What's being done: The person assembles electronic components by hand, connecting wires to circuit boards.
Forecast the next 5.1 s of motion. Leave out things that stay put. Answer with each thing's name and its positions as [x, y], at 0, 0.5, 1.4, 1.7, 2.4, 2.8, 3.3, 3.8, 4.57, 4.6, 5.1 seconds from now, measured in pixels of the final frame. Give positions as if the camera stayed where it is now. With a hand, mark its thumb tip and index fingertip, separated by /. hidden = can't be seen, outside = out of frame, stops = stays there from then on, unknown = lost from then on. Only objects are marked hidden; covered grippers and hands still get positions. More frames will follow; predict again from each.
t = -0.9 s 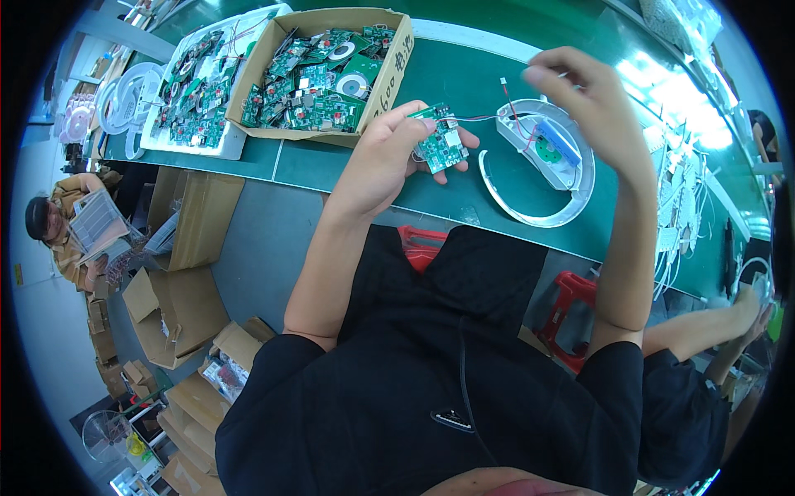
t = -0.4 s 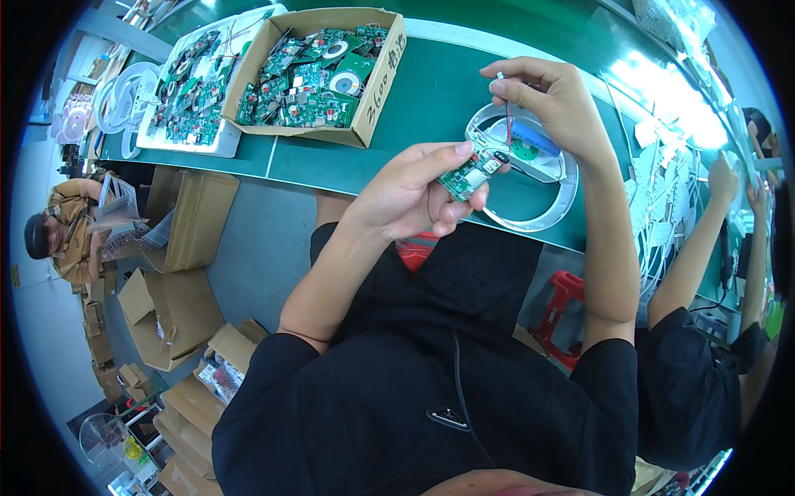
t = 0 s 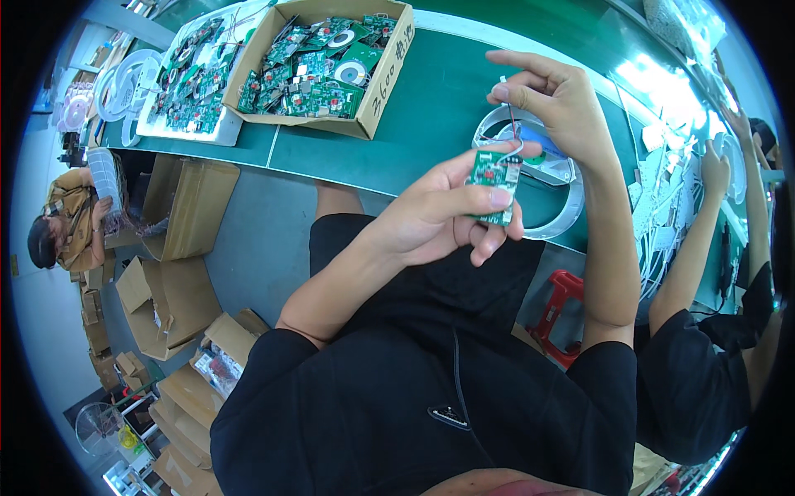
green circuit board: [494, 186] [451, 97] [447, 96] [446, 98] [460, 86] [454, 89] [471, 59] [423, 46] [377, 60] [373, 60] [172, 64]
white ring-shaped housing with battery and wires: [529, 167] [518, 151] [512, 149] [508, 151] [514, 156] [521, 154] [524, 151] [524, 145] [518, 150] stops
left hand: [499, 179]/[524, 147] [473, 114]/[476, 77] [473, 111]/[473, 83] [462, 105]/[457, 69] [462, 97]/[467, 68] [463, 97]/[461, 72] [464, 70]/[468, 49] [454, 58]/[443, 23] [412, 96]/[394, 24] [407, 97]/[391, 24] [192, 68]/[180, 76]
right hand: [504, 87]/[496, 76] [496, 101]/[503, 94] [493, 99]/[489, 76] [482, 119]/[472, 88] [479, 95]/[481, 89] [478, 97]/[479, 93] [490, 77]/[493, 75] [492, 72]/[495, 67] [484, 96]/[481, 89] [484, 96]/[481, 88] [476, 100]/[472, 92]

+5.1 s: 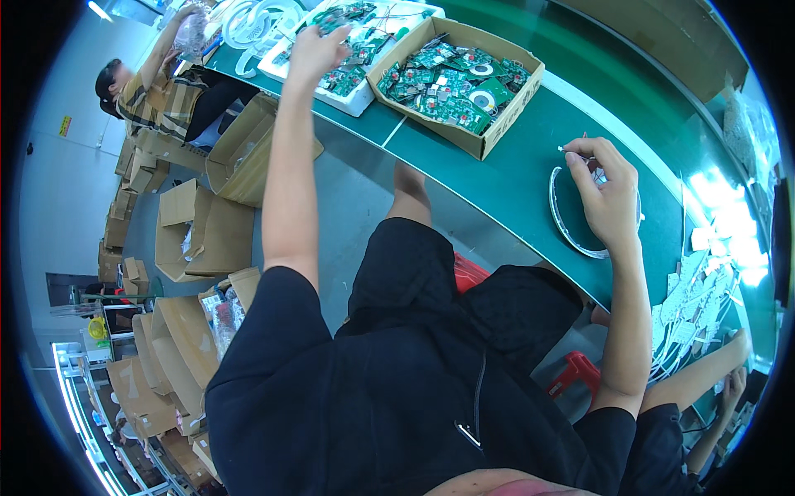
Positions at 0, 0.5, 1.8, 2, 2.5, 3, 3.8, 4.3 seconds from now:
green circuit board: hidden hidden [550, 132] [554, 135] [563, 139] [566, 146] [576, 147] [585, 149]
left hand: [348, 33]/[332, 35] [448, 60]/[425, 49] [557, 140]/[555, 111] [561, 147]/[561, 115] [561, 151]/[570, 119] [563, 156]/[571, 130] [565, 159]/[575, 138] [570, 159]/[580, 143]
right hand: [576, 159]/[575, 152] [576, 161]/[575, 157] [588, 150]/[582, 142] [575, 159]/[572, 147] [576, 158]/[577, 150] [581, 159]/[582, 154] [585, 164]/[589, 165] [588, 163]/[592, 166]

